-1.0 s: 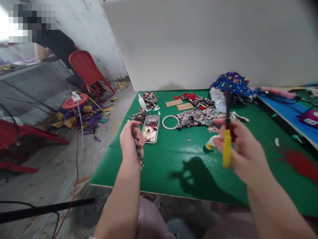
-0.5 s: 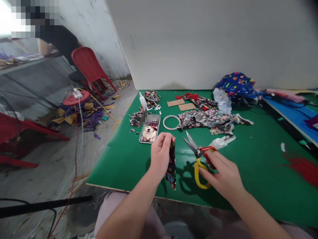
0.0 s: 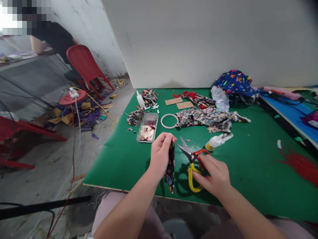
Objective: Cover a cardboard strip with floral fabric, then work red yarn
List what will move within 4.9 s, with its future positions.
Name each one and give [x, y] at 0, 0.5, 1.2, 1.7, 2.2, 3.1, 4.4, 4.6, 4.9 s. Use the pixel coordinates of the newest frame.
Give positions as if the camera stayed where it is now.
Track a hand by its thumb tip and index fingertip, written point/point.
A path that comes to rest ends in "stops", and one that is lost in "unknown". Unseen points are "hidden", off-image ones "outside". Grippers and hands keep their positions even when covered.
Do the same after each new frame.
right hand: [192, 169]/[195, 157] [191, 169]/[194, 158] [190, 167]/[192, 157] [191, 167]/[192, 158] [191, 167]/[192, 157] [193, 166]/[192, 158] [184, 169]/[190, 156] [185, 168]/[190, 151] [190, 162]/[190, 155]

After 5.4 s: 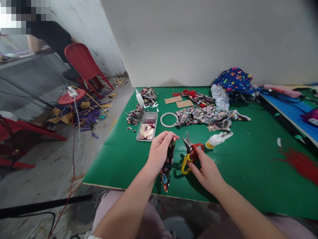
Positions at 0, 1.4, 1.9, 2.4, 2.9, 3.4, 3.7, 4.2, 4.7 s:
scissors with red and yellow handles: [190, 153] [190, 157] [189, 155] [187, 155] [187, 158] [185, 160] stops
left hand: [173, 132]/[177, 140] [176, 137]/[180, 134] [174, 133]/[180, 141] [170, 132]/[175, 140] [169, 131]/[173, 140] stops
right hand: [189, 161]/[189, 152] [191, 165]/[189, 150] [188, 164]/[189, 151] [187, 168]/[189, 154] [188, 171]/[190, 158] [187, 171]/[188, 159] stops

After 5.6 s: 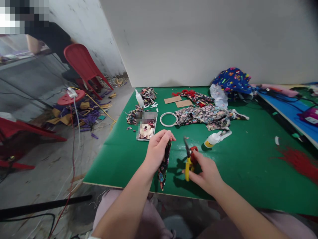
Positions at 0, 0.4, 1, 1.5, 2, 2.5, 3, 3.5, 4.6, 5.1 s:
floral fabric-covered cardboard strip: [164, 165] [164, 165] [165, 165] [166, 163] [166, 163] [166, 164] [166, 164] [165, 164] [161, 158] [163, 165]
left hand: [170, 131]/[174, 141] [171, 132]/[174, 141] [172, 133]/[174, 140] [173, 131]/[175, 136] [173, 132]/[174, 137] [173, 132]/[173, 141] [173, 132]/[172, 141] [173, 132]/[171, 142] [164, 130]/[165, 136] [171, 130]/[174, 143]
right hand: [185, 168]/[187, 155] [184, 167]/[190, 152] [189, 164]/[192, 154] [189, 165]/[191, 155] [190, 163]/[191, 153] [189, 164]/[190, 154] [189, 164]/[191, 155] [189, 164]/[190, 155] [189, 164]/[191, 156] [184, 164]/[194, 149]

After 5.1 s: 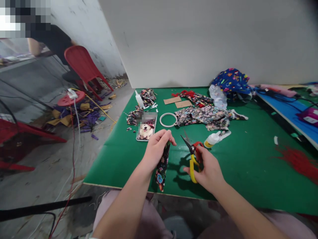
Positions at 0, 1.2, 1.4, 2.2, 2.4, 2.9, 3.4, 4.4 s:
scissors with red and yellow handles: [193, 154] [186, 155] stops
right hand: [183, 164]/[193, 149] [188, 163]/[188, 151] [190, 163]/[188, 152] [187, 164]/[189, 154] [183, 168]/[188, 153] [186, 164]/[190, 150] [190, 162]/[189, 149] [192, 162]/[188, 152]

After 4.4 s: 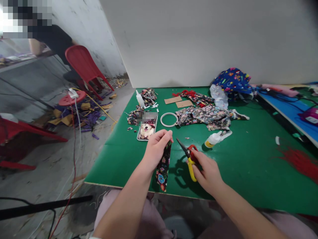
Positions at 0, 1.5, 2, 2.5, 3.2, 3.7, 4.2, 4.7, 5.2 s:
scissors with red and yellow handles: [189, 155] [233, 153] [221, 155] [222, 158] [226, 149] [213, 152] [207, 156] stops
floral fabric-covered cardboard strip: [164, 165] [163, 182] [161, 182] [160, 182] [163, 174] [162, 174] stops
left hand: [171, 131]/[171, 143] [185, 142]/[181, 151] [181, 145]/[181, 150] [180, 145]/[179, 150] [177, 137]/[176, 142] [175, 137]/[176, 141] [174, 137]/[175, 137] [174, 138]/[176, 140] [174, 139]/[176, 139]
right hand: [193, 162]/[189, 152] [236, 163]/[238, 144] [225, 163]/[224, 146] [229, 164]/[226, 153] [215, 172]/[223, 142] [217, 160]/[218, 148] [213, 162]/[210, 152] [212, 164]/[210, 155] [212, 164]/[209, 158]

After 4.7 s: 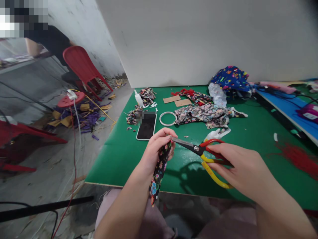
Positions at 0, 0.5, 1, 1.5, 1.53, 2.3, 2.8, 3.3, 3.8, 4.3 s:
scissors with red and yellow handles: [202, 152] [201, 153] [221, 144] [259, 141] [258, 144] [272, 153] stops
floral fabric-covered cardboard strip: [160, 171] [159, 172] [158, 172] [172, 150] [172, 149] [190, 162] [199, 162] [195, 166] [203, 166] [199, 157]
glue bottle with yellow label: [211, 136] [211, 136] [211, 136] [211, 136] [211, 136] [211, 136] [213, 137] [223, 133] [245, 137] [224, 143]
left hand: [172, 136]/[174, 138] [172, 137]/[174, 138] [171, 134]/[173, 139] [176, 134]/[173, 137] [175, 134]/[173, 136] [214, 185]/[213, 182] [206, 192]/[214, 189] [181, 172]/[185, 182] [198, 173]/[209, 167] [195, 165]/[203, 159]
right hand: [210, 161]/[208, 152] [210, 161]/[208, 155] [219, 152]/[222, 141] [260, 144]/[262, 143] [260, 146]/[260, 144] [223, 147]/[223, 137] [213, 144]/[216, 131] [217, 140]/[217, 134] [242, 139]/[239, 129] [219, 140]/[220, 141]

